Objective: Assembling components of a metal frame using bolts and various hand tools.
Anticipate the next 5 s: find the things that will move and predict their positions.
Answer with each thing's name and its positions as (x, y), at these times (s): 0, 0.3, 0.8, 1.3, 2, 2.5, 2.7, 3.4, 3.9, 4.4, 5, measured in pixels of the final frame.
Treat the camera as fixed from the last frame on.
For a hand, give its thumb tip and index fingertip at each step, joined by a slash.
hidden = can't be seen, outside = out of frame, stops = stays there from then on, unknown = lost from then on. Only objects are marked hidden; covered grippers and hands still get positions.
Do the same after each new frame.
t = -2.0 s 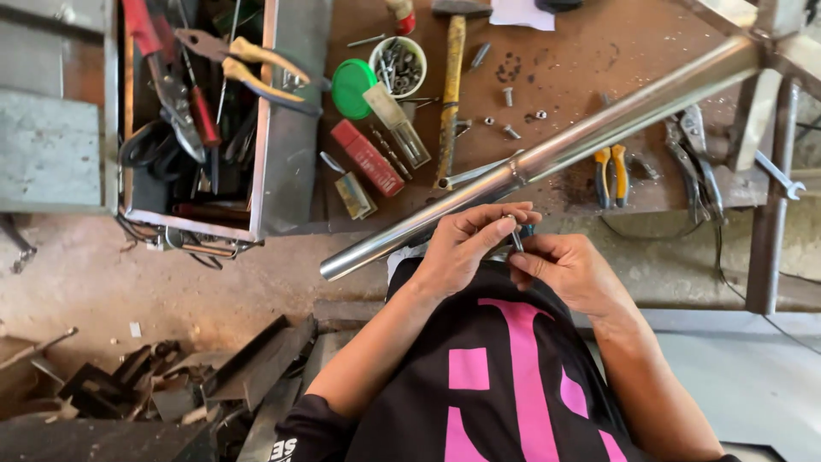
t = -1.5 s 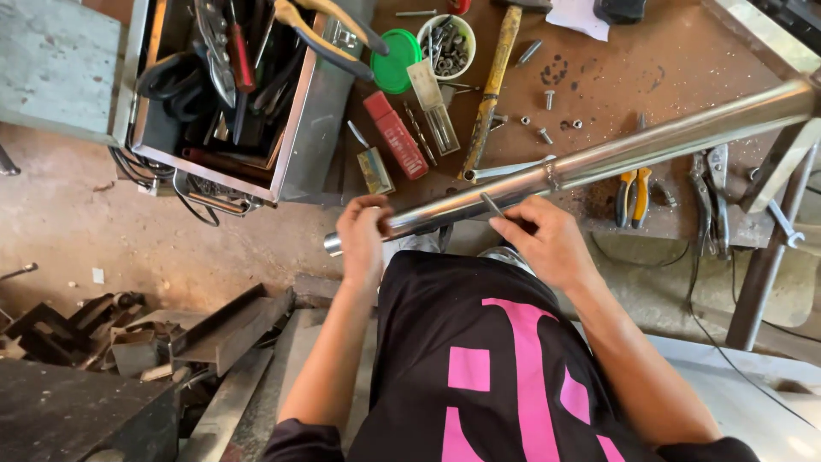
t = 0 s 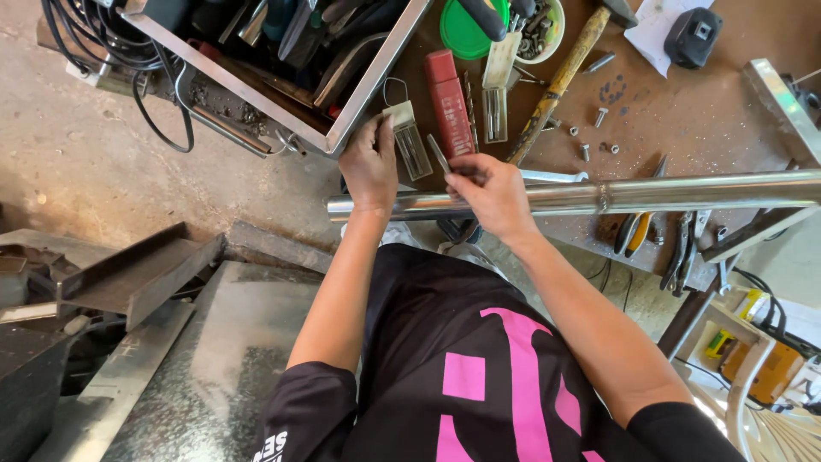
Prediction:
steel thread tap: (440, 155) (447, 169) (429, 164) (415, 154) hidden hidden hidden hidden hidden hidden hidden
steel thread tap: hidden hidden hidden hidden hidden hidden hidden (500, 155) (604, 204) (658, 215) (697, 233)
small steel hex nut: hidden hidden hidden hidden hidden hidden hidden hidden (517, 192) (615, 184) (697, 211)
small clear plastic tap case: (409, 144) (408, 136) (406, 135) stops
left hand: (389, 118)/(384, 114) (390, 117)/(387, 119) (394, 122)/(388, 123) (392, 121)/(388, 123) (394, 121)/(389, 127) (395, 122)/(390, 126) (395, 121)/(390, 125) (407, 137)/(397, 141) (521, 167)/(535, 151) (610, 183)/(629, 165) (685, 216)/(716, 192)
right hand: (452, 177)/(450, 166) (461, 192)/(458, 180) (429, 149)/(435, 148) (410, 142)/(429, 138) (411, 182)/(404, 146) (413, 178)/(410, 149) (414, 182)/(401, 148) (528, 128)/(505, 133) (608, 215)/(604, 202) (653, 235)/(656, 225) (692, 250)/(700, 240)

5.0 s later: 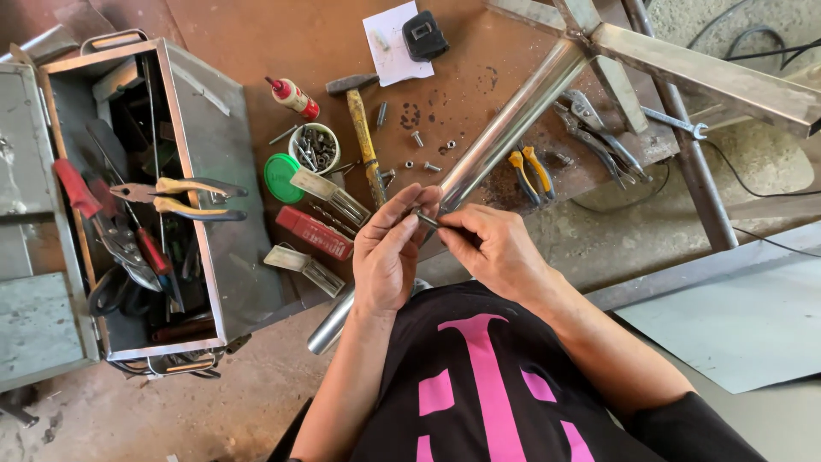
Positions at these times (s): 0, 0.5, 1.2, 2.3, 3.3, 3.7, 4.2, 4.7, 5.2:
steel thread tap: (432, 222) (444, 227) (453, 230) (457, 236) (458, 242) (462, 247) (459, 241) (456, 237) (501, 223)
small steel hex nut: (416, 210) (432, 222) hidden (446, 228) (447, 233) (449, 236) (426, 246) (467, 221) (486, 209)
steel locking pliers: (598, 135) (598, 135) (598, 135) (598, 135) (598, 135) (598, 135) (598, 135) (596, 128) (618, 152)
left hand: (410, 221)/(414, 189) (433, 233)/(437, 204) (434, 225)/(432, 212) (442, 244)/(445, 224) (455, 242)/(460, 229) (457, 243)/(459, 227) (446, 258)/(450, 250) (476, 229)/(466, 217) (503, 216)/(499, 201)
right hand: (441, 234)/(441, 223) (450, 236)/(443, 222) (457, 239)/(460, 229) (462, 245)/(454, 237) (455, 257)/(457, 251) (459, 260)/(467, 259) (451, 285)/(450, 266) (600, 168)/(626, 137) (619, 178)/(615, 183)

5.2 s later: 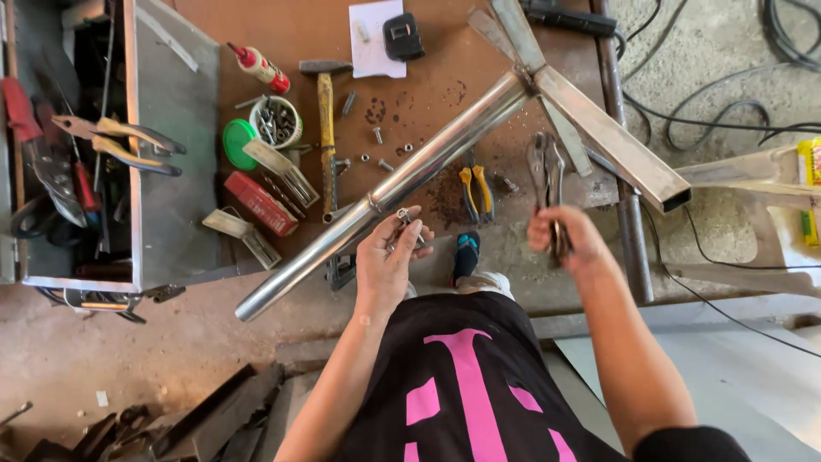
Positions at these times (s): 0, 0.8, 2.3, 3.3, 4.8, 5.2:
steel thread tap: (413, 231) (324, 187) hidden hidden (389, 176) (403, 192)
small steel hex nut: (403, 214) (313, 180) (358, 224) (358, 215) (364, 173) (374, 189)
steel locking pliers: (550, 190) (353, 270) (335, 337) (344, 316) (348, 252) (354, 260)
left hand: (415, 225)/(418, 210) (326, 195)/(326, 174) (367, 229)/(375, 213) (355, 228)/(377, 202) (379, 248)/(386, 235) (377, 266)/(385, 244)
right hand: (545, 214)/(542, 219) (403, 314)/(385, 300) (422, 365)/(373, 317) (406, 347)/(374, 312) (372, 323)/(376, 258) (430, 235)/(438, 215)

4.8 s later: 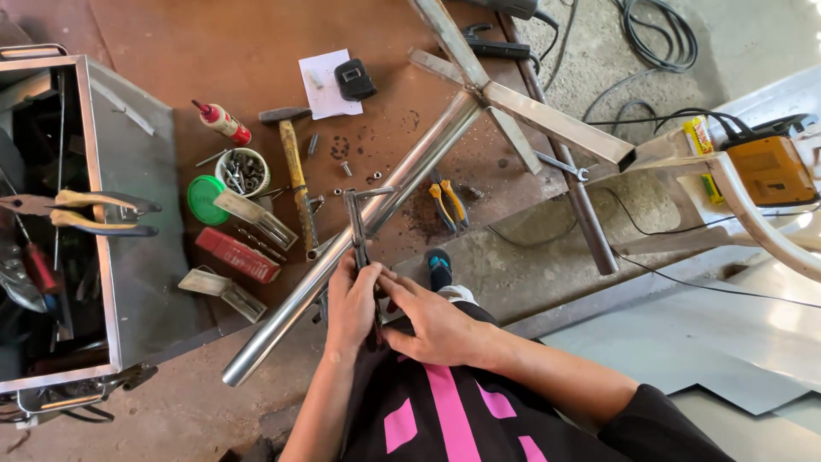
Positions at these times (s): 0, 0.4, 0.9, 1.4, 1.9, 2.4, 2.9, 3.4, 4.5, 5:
steel thread tap: (373, 193) (386, 208) (373, 241) (338, 271) (335, 278) (337, 267) (319, 280) (211, 349) outside outside
small steel hex nut: (350, 194) (358, 209) (358, 240) (320, 271) (309, 280) (314, 268) (297, 286) (190, 360) outside outside
steel locking pliers: (363, 257) (366, 270) (355, 282) (322, 322) (323, 338) (324, 331) (314, 346) (223, 418) outside outside
left hand: (375, 264)/(377, 251) (375, 282)/(378, 261) (374, 292)/(339, 242) (339, 317)/(316, 281) (328, 322)/(306, 289) (326, 310)/(312, 278) (314, 324)/(293, 291) (214, 399)/(194, 364) outside outside
right hand: (387, 333)/(378, 269) (422, 239)/(424, 221) (392, 242)/(381, 240) (353, 300)/(344, 279) outside (538, 162)/(543, 148) (537, 162)/(543, 160) (419, 256)/(422, 249) outside outside

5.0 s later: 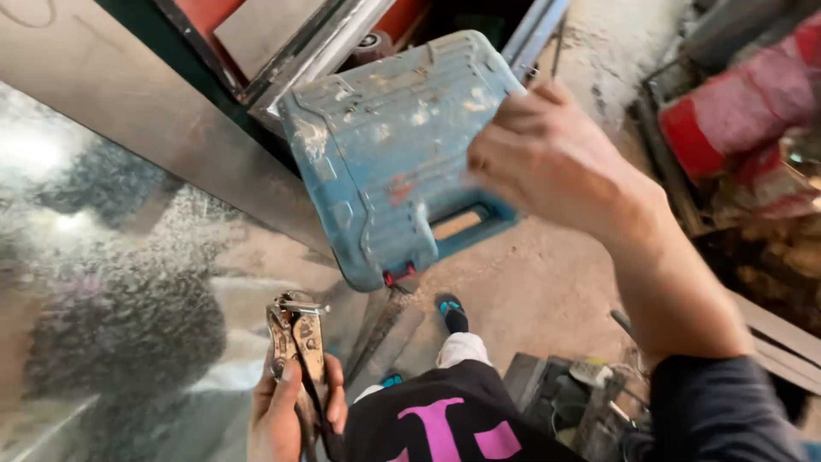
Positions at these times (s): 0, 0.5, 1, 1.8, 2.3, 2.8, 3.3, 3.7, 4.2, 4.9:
steel thread tap: (304, 307) (311, 314) (344, 312) (360, 327) (309, 377) (309, 372) (304, 374) (309, 338) (277, 372) (291, 385)
small steel hex nut: (283, 304) (295, 318) (327, 313) (340, 334) (290, 387) (290, 382) (285, 383) (282, 347) (257, 382) (283, 392)
steel locking pliers: (303, 366) (340, 364) (373, 356) (378, 370) (334, 421) (334, 419) (332, 420) (326, 384) (310, 411) (347, 406)
blue plastic tool case: (408, 157) (420, 154) (419, 162) (425, 161) (422, 163) (426, 164) (427, 163) (420, 167) (374, 158) (389, 131)
left hand: (289, 371)/(320, 358) (320, 363)/(342, 336) (353, 358)/(362, 307) (367, 374)/(366, 330) (320, 420)/(316, 378) (316, 419)/(318, 374) (312, 420)/(311, 379) (310, 397)/(317, 343) (287, 419)/(294, 370) (325, 418)/(328, 378)
right hand: (467, 186)/(482, 168) (474, 312)/(470, 295) (551, 230)/(534, 226) (423, 297)/(397, 291) (408, 293)/(401, 291) (409, 286)/(403, 287) (414, 280)/(403, 283) (424, 293)/(417, 289) (324, 42)/(317, 45) (342, 86)/(346, 85)

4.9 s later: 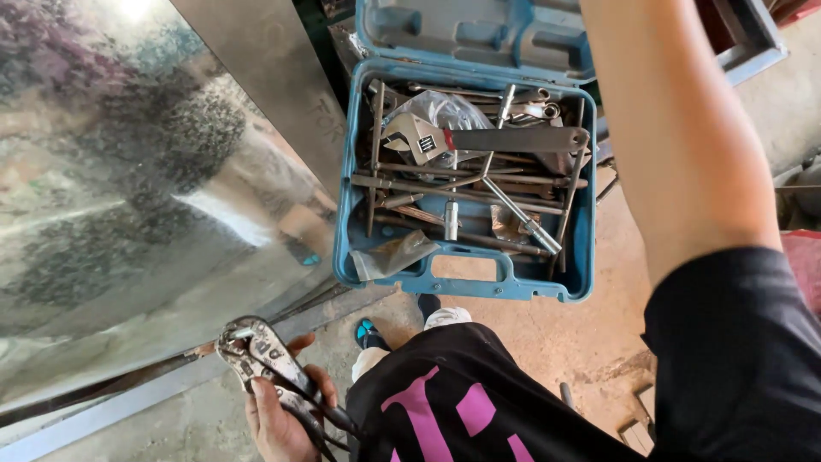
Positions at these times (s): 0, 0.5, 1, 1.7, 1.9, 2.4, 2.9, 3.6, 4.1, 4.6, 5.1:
steel thread tap: (239, 334) (282, 298) (290, 305) (316, 307) (314, 315) (301, 324) (317, 313) (339, 317) (333, 309) (328, 292) hidden
small steel hex nut: (228, 336) (263, 301) (271, 307) (300, 306) (299, 313) (284, 322) (303, 314) (325, 312) (322, 305) hidden hidden
steel locking pliers: (280, 381) (297, 361) (301, 376) (318, 387) (320, 400) (311, 406) (323, 400) (335, 402) (335, 392) (330, 379) (318, 356)
small open-ended spanner: hidden hidden hidden (345, 308) (314, 329) (308, 336) (335, 254) (335, 267) (358, 261) (430, 202) hidden
left hand: (253, 385)/(277, 341) (279, 348)/(294, 318) (279, 359)/(303, 331) (291, 360)/(334, 341) (290, 366)/(338, 348) (278, 376)/(327, 350) (293, 370)/(347, 351) (308, 369)/(358, 352) (306, 362)/(355, 343) (303, 348)/(359, 333) (287, 345)/(347, 329)
right hand: (449, 92)/(454, 90) (445, 230)/(448, 229) (419, 233)/(427, 223) (366, 316)/(333, 292) (337, 341)/(309, 320) (322, 345)/(311, 330) (351, 213)/(345, 205) (333, 231)/(331, 219) (371, 230)/(369, 219) (457, 173)/(462, 166) (382, 278)/(374, 268)

